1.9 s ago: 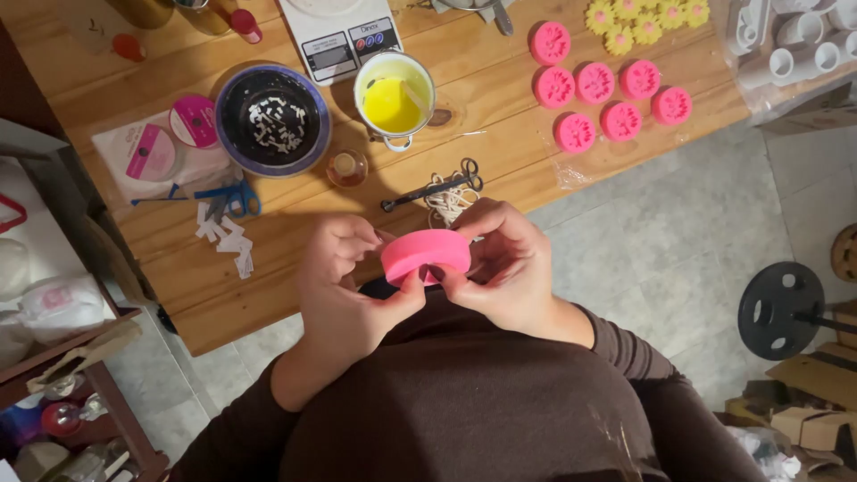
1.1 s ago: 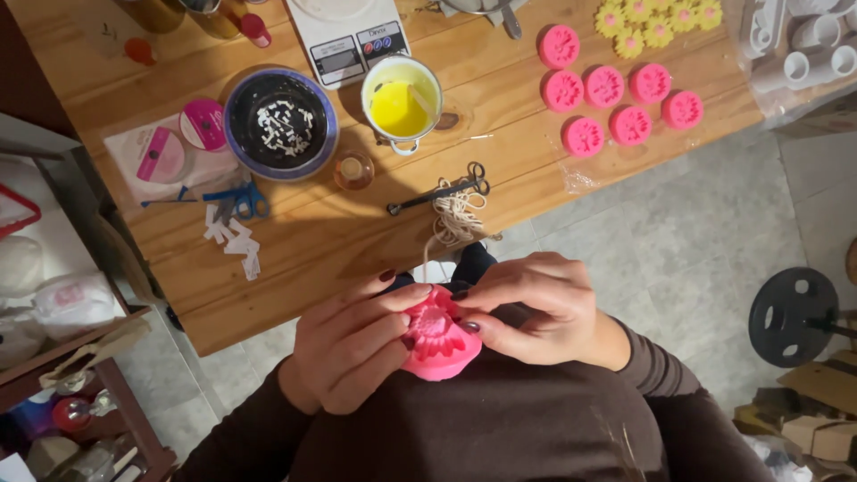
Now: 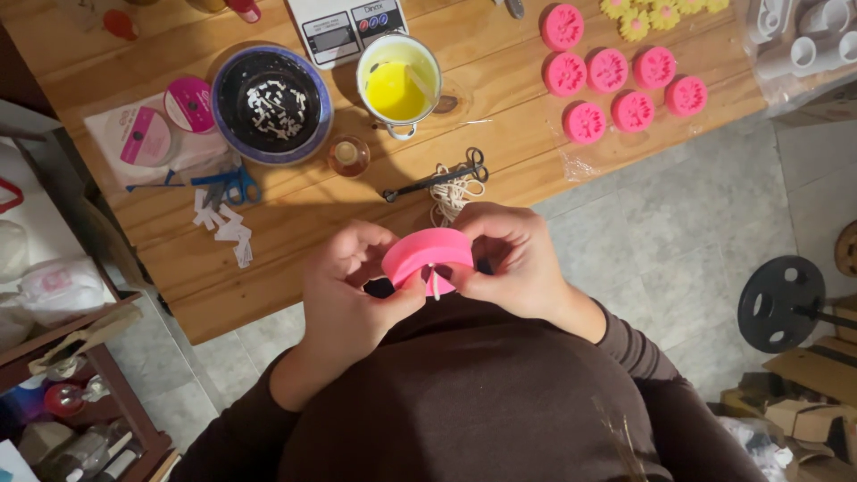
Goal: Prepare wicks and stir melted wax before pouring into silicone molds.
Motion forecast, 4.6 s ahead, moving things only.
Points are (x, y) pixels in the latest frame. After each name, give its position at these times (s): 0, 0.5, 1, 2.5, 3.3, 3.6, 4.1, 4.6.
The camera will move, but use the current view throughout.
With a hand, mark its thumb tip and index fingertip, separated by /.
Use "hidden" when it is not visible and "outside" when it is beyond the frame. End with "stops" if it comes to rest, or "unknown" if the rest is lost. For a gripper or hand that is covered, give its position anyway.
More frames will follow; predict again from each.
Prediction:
pink silicone flower mold: (428, 257) (428, 256) (423, 258) (402, 227) (414, 221) (415, 220) (416, 213) (411, 227)
bundle of white wick string: (453, 195) (454, 194) (453, 194) (460, 173) (455, 175) (454, 174) (443, 171) (439, 173)
small metal needle: (478, 122) (478, 122) (478, 122) hidden hidden hidden (441, 197) (431, 205)
left hand: (422, 279)/(399, 246) (427, 272)/(408, 249) (425, 272)/(404, 249) (404, 238)/(390, 220) (413, 230)/(396, 209) (414, 230)/(396, 213) (419, 229)/(401, 207) (413, 240)/(393, 217)
right hand: (451, 268)/(452, 253) (448, 267)/(451, 254) (448, 270)/(450, 253) (481, 111)/(482, 105) (469, 109)/(466, 98) (471, 120)/(473, 113) (455, 205)/(455, 193) (448, 208)/(448, 194)

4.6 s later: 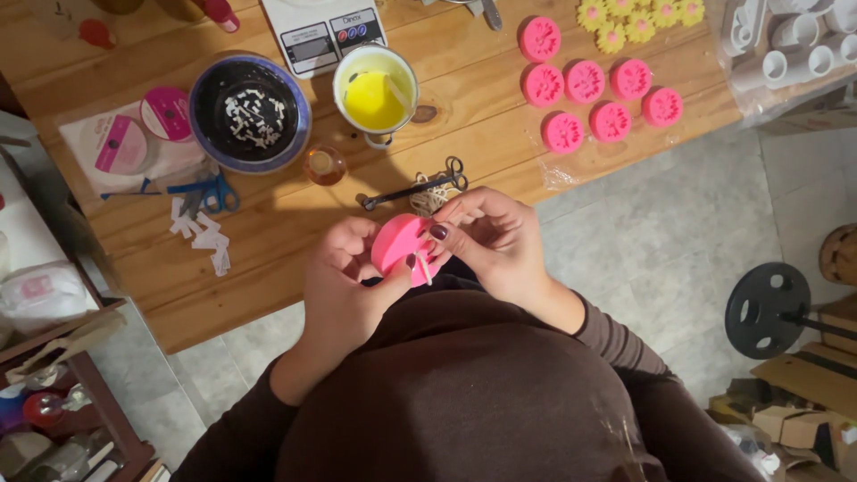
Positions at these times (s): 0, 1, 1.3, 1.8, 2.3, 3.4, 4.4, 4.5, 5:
pink silicone flower mold: (406, 249) (401, 259) (404, 263) (405, 255) (416, 267) (441, 301) (445, 318) (442, 317) (442, 310)
bundle of white wick string: (434, 195) (433, 201) (435, 201) (436, 198) (436, 203) (441, 215) (435, 214) stops
small metal needle: (426, 234) (428, 251) (429, 255) (426, 254) (442, 258) hidden hidden hidden hidden
left hand: (408, 262)/(388, 239) (403, 276)/(380, 250) (405, 282)/(385, 256) (405, 277)/(388, 249) (413, 289)/(399, 259) (420, 322)/(430, 334) (427, 346)/(433, 345) stops
right hand: (443, 230)/(443, 217) (448, 252)/(451, 245) (448, 255)/(453, 245) (438, 258)/(445, 251) (456, 259)/(463, 251) (490, 163)/(486, 146) (463, 318)/(442, 314) (457, 314)/(446, 312) (451, 295)/(447, 290)

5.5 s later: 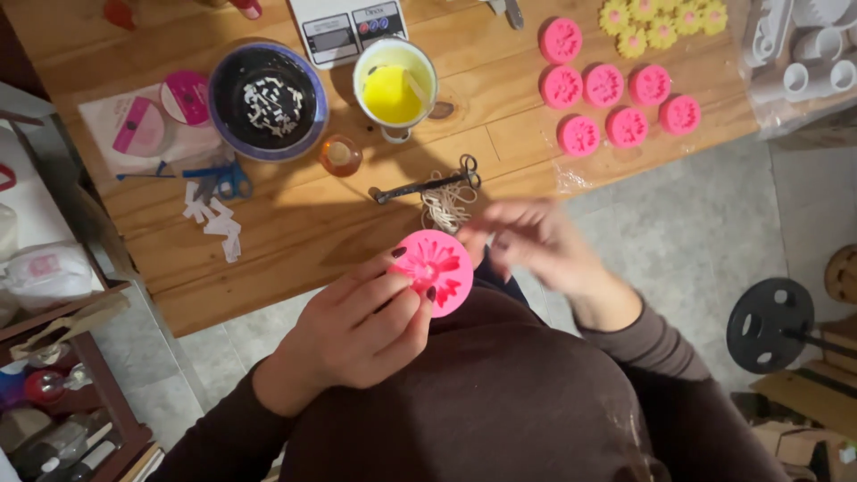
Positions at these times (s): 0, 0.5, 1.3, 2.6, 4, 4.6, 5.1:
pink silicone flower mold: (431, 272) (410, 242) (288, 256) (292, 245) (290, 250) (276, 259) (307, 242)
black wick trimmer scissors: (427, 185) (427, 185) (424, 187) (338, 291) (344, 286) (338, 255) (332, 229)
bundle of white wick string: (446, 204) (443, 194) (446, 212) (431, 219) (431, 217) (441, 189) (441, 189)
left hand: (418, 308)/(422, 309) (428, 270)/(405, 200) (292, 251)/(316, 239) (287, 230)/(305, 225) (291, 238)/(301, 230) (273, 249)/(282, 235) (304, 241)/(331, 224)
right hand: (489, 243)/(474, 234) (440, 239)/(429, 228) (476, 179)/(463, 170) (413, 279)/(420, 285) (413, 275)/(418, 289) (405, 259)/(399, 238) (393, 231)/(382, 209)

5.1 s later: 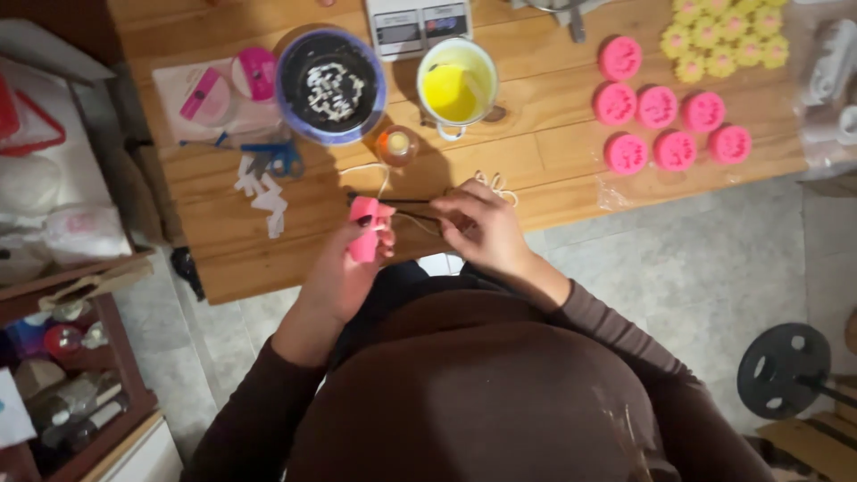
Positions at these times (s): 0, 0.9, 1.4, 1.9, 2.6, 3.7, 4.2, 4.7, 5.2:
pink silicone flower mold: (364, 228) (545, 208) (558, 196) (562, 203) (572, 202) (568, 211) (566, 211) (563, 204) (566, 199)
black wick trimmer scissors: (408, 208) (527, 166) stops
left hand: (362, 226)/(387, 213) (529, 207)/(530, 196) (532, 207)/(534, 188) (522, 206)/(526, 193) (557, 209)/(573, 185) (555, 223)/(564, 197) (550, 222)/(561, 201) (553, 213)/(561, 192) (554, 200)/(559, 186)
right hand: (444, 225)/(436, 203) (555, 210)/(535, 199) (566, 219)/(585, 204) (577, 222)/(604, 179) (596, 230)/(614, 166) (596, 232)/(599, 167) (596, 232)/(598, 170) (590, 230)/(599, 170) (585, 231)/(603, 170)

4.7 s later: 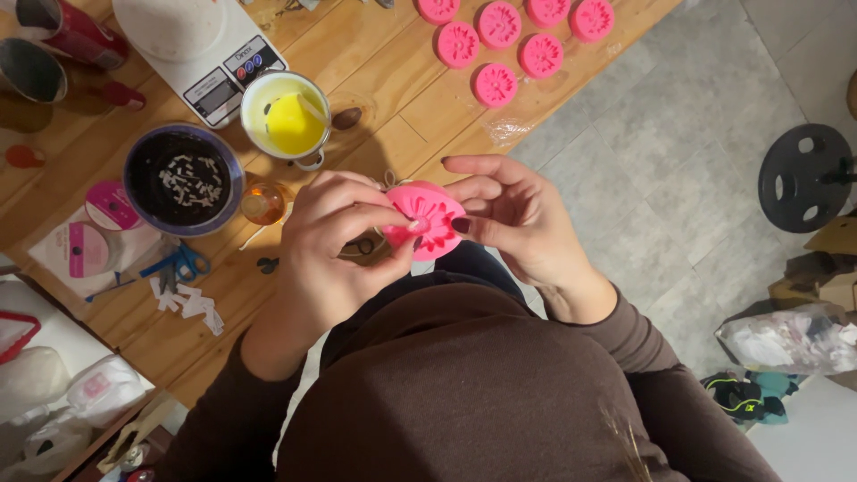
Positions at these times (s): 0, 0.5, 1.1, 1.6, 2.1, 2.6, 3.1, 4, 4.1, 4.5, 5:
pink silicone flower mold: (423, 220) (422, 214) (421, 211) (421, 213) (422, 210) (420, 212) (419, 214) (414, 207) (411, 203) (406, 195) (406, 197)
left hand: (413, 236)/(401, 220) (408, 222)/(398, 213) (410, 225)/(400, 210) (409, 226)/(397, 223) (410, 225)/(407, 212) (407, 228)/(401, 215) (402, 226)/(397, 211) (407, 217)/(395, 216) (405, 216)/(395, 218) (399, 219)/(390, 207) (401, 206)/(387, 190)
right hand: (467, 228)/(453, 164) (462, 232)/(452, 166) (460, 228)/(452, 162) (458, 229)/(449, 161) (459, 223)/(451, 158) (463, 223)/(450, 163) (457, 226)/(450, 165) (441, 218)/(444, 156) (442, 217)/(444, 156) (438, 217)/(427, 174) (439, 229)/(430, 177)

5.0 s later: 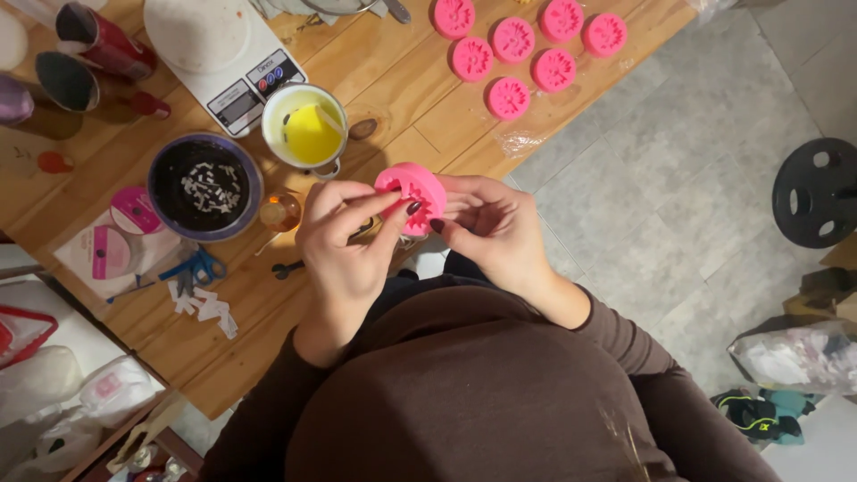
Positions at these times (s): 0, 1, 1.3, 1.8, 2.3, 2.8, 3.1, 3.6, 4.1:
pink silicone flower mold: (411, 198) (624, 57) outside outside stops
left hand: (406, 207)/(393, 191) (637, 53)/(637, 30) (620, 44)/(618, 26) (516, 111)/(511, 105) outside (446, 137)/(488, 126) (336, 315)/(400, 286) outside (344, 251)/(354, 241)
right hand: (444, 230)/(435, 180) (627, 84)/(617, 60) outside outside (585, 151)/(585, 153) (548, 194)/(550, 191) (542, 233)/(546, 229) (554, 259)/(560, 251) (445, 140)/(448, 130)

